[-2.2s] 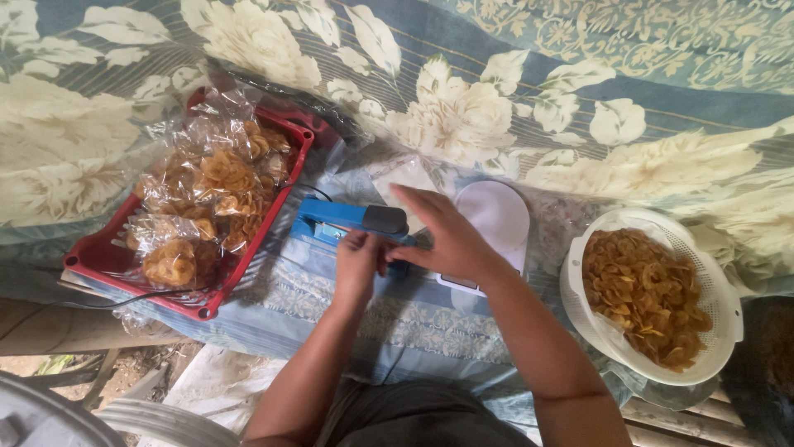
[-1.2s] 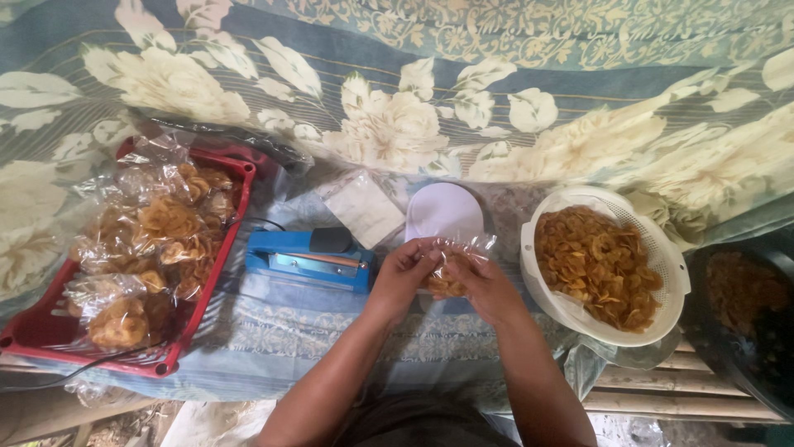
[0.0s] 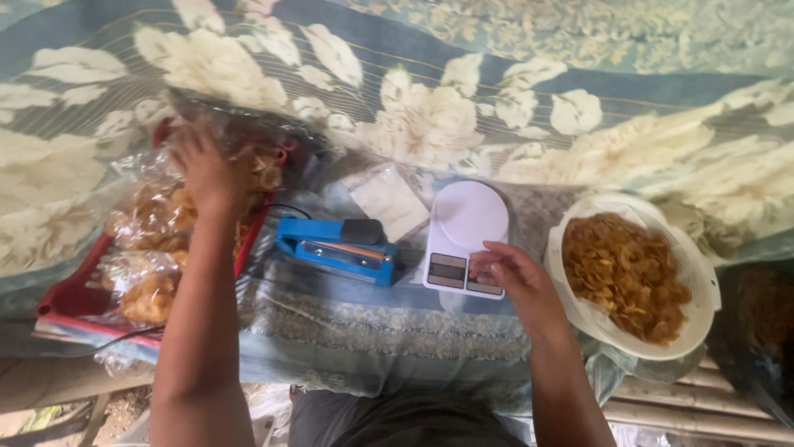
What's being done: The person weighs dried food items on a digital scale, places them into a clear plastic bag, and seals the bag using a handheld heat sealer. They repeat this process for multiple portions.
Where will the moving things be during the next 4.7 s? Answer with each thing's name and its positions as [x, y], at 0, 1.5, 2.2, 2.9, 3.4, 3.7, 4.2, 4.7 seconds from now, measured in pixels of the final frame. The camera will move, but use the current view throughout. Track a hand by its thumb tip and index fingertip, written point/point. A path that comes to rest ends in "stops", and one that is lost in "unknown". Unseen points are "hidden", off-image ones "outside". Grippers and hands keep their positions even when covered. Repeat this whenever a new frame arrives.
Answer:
filled clear bag of dried chips: [254, 169] [301, 175] stops
small clear plastic bag: hidden [511, 247] [507, 270] [553, 260] [547, 259] [554, 256] [536, 249] [538, 252]
left hand: [247, 147]/[201, 114] [496, 249]/[506, 251] [494, 262]/[496, 263] [534, 260]/[550, 250] [532, 255]/[545, 243] [545, 260]/[558, 239] [536, 262]/[544, 235] [533, 262]/[546, 236]
right hand: [495, 269]/[486, 248] [569, 238]/[565, 231] [518, 266]/[529, 261] [656, 291]/[665, 277] [681, 289]/[679, 272] [603, 261]/[607, 244] [650, 263]/[641, 241] [666, 289]/[672, 284]

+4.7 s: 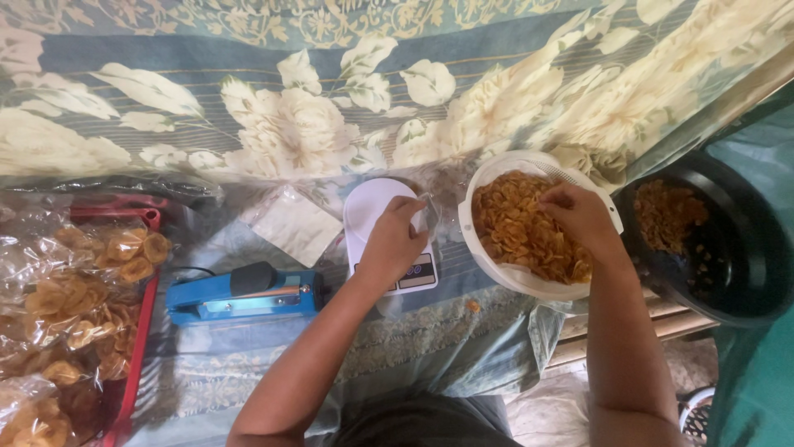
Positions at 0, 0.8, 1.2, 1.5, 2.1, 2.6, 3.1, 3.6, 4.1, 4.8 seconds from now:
small clear plastic bag: [423, 221] [420, 220] [426, 223] [428, 224] [417, 228] [407, 218] [405, 218] [411, 221] [425, 224] [405, 218]
golden dried chip: hidden hidden [526, 197] [445, 206] hidden hidden hidden hidden hidden hidden
left hand: [423, 233]/[425, 204] [420, 229]/[421, 198] [424, 235]/[427, 203] [429, 238]/[429, 206] [421, 239]/[426, 207] [411, 223]/[409, 190] [403, 229]/[404, 198] [411, 230]/[411, 202] [416, 241]/[423, 212] [410, 221]/[406, 196]
right hand: [539, 207]/[542, 201] [542, 202]/[542, 193] [530, 200]/[529, 191] [454, 205]/[447, 195] [437, 222]/[423, 213] [507, 233]/[506, 215] [532, 240]/[530, 222] [515, 204]/[511, 191] [480, 207]/[475, 200] [543, 225]/[544, 215]

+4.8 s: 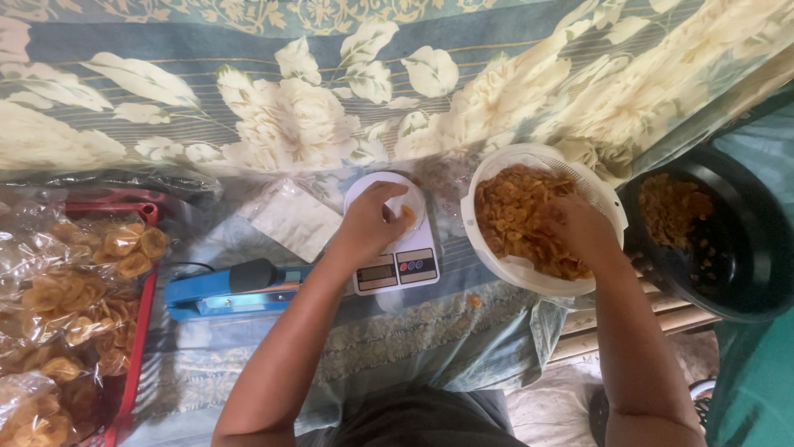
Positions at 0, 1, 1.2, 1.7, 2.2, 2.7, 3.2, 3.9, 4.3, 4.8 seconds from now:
small clear plastic bag: [404, 214] [428, 224] [422, 214] [427, 216] [431, 217] [454, 228] [429, 215] [431, 218] [429, 208] [447, 229]
left hand: [410, 216]/[405, 191] [430, 233]/[435, 200] [426, 225]/[425, 191] [431, 224]/[431, 192] [427, 228]/[431, 198] [451, 244]/[456, 211] [427, 231]/[428, 201] [433, 234]/[435, 198] [428, 224]/[430, 186] [454, 241]/[450, 211]
right hand: [544, 220]/[545, 209] [528, 177]/[523, 168] [558, 206]/[567, 199] [553, 207]/[541, 187] [554, 224]/[546, 215] [475, 233]/[465, 217] [569, 238]/[569, 232] [513, 198]/[503, 185] [555, 230]/[558, 223] [459, 229]/[454, 220]

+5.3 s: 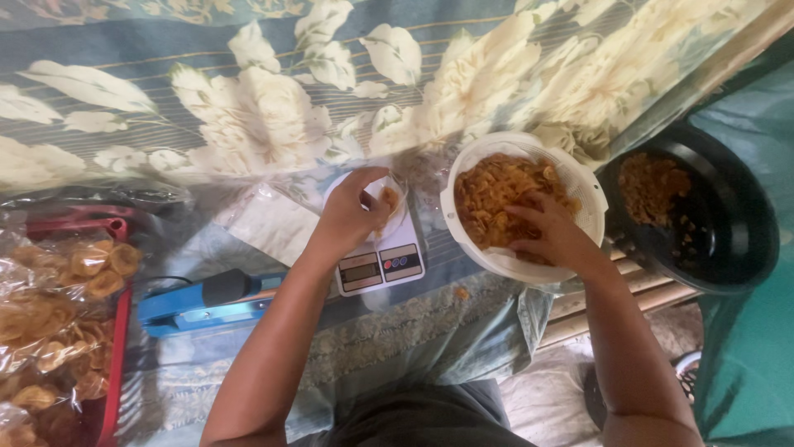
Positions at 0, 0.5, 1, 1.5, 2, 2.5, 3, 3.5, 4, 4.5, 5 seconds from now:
small clear plastic bag: [387, 201] [395, 202] [421, 220] [378, 196] [412, 214] [399, 208] [417, 218] [396, 203] [427, 224] [411, 203] [419, 213]
left hand: [382, 205]/[386, 171] [387, 207]/[394, 173] [419, 237]/[425, 196] [380, 205]/[380, 167] [414, 232]/[416, 191] [406, 220]/[403, 182] [418, 232]/[420, 196] [397, 217]/[399, 183] [427, 237]/[432, 199] [409, 219]/[411, 180] [422, 227]/[422, 194]
right hand: [509, 246]/[505, 209] [529, 223]/[529, 207] [449, 217]/[438, 207] [489, 211]/[495, 204] [436, 210]/[431, 198] [500, 209]/[503, 202] [435, 214]/[429, 205] [509, 237]/[502, 223] [453, 219]/[440, 207] [488, 226]/[490, 221] [433, 213]/[429, 202]

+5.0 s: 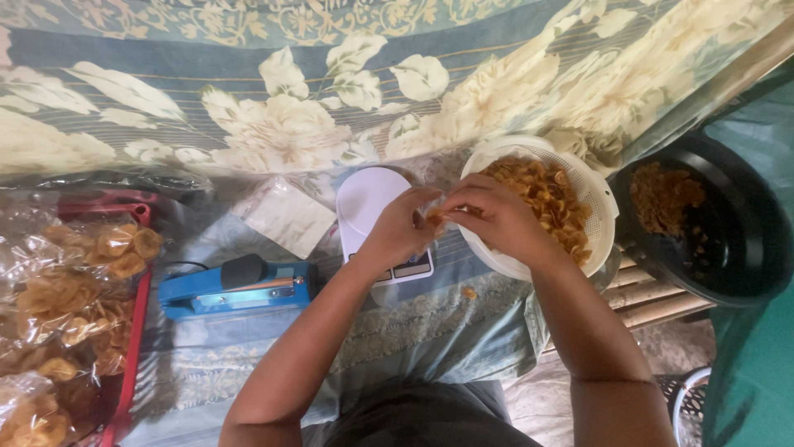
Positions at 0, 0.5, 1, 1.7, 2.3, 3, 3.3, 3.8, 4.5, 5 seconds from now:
small clear plastic bag: [434, 217] [413, 203] [418, 212] [422, 208] [430, 217] [442, 222] [424, 216] [422, 219] [430, 219] [428, 222]
left hand: [436, 232]/[438, 199] [410, 222]/[418, 185] [412, 227]/[425, 190] [419, 227]/[428, 190] [431, 234]/[437, 196] [440, 236]/[450, 205] [423, 234]/[432, 199] [422, 235]/[430, 200] [429, 236]/[438, 200] [428, 236]/[437, 199]
right hand: [448, 219]/[445, 207] [511, 225]/[510, 213] [511, 220]/[515, 214] [498, 244]/[504, 237] [515, 206]/[510, 190] [458, 218]/[449, 208] [515, 191]/[509, 177] [508, 213]/[512, 189] [524, 208]/[525, 199] [440, 220]/[429, 208]

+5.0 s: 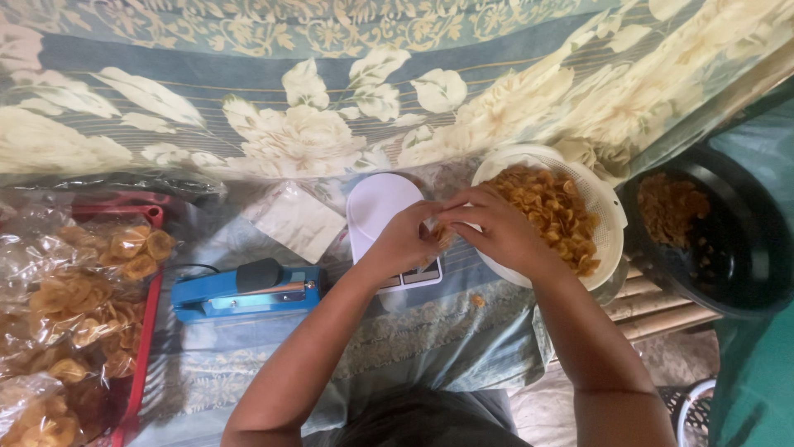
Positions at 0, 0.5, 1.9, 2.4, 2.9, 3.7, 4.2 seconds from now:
small clear plastic bag: [440, 231] [415, 194] [390, 202] stops
left hand: [440, 245]/[449, 209] [407, 205]/[414, 185] [389, 236]/[407, 223] [387, 241]/[404, 227] [387, 246]/[402, 229] [381, 254]/[397, 233] [388, 222]/[395, 203]
right hand: [453, 230]/[443, 218] [448, 190]/[442, 183] [441, 240]/[434, 229] [522, 259]/[517, 240] [528, 239]/[524, 225] [540, 245]/[547, 242] [525, 223]/[520, 211]

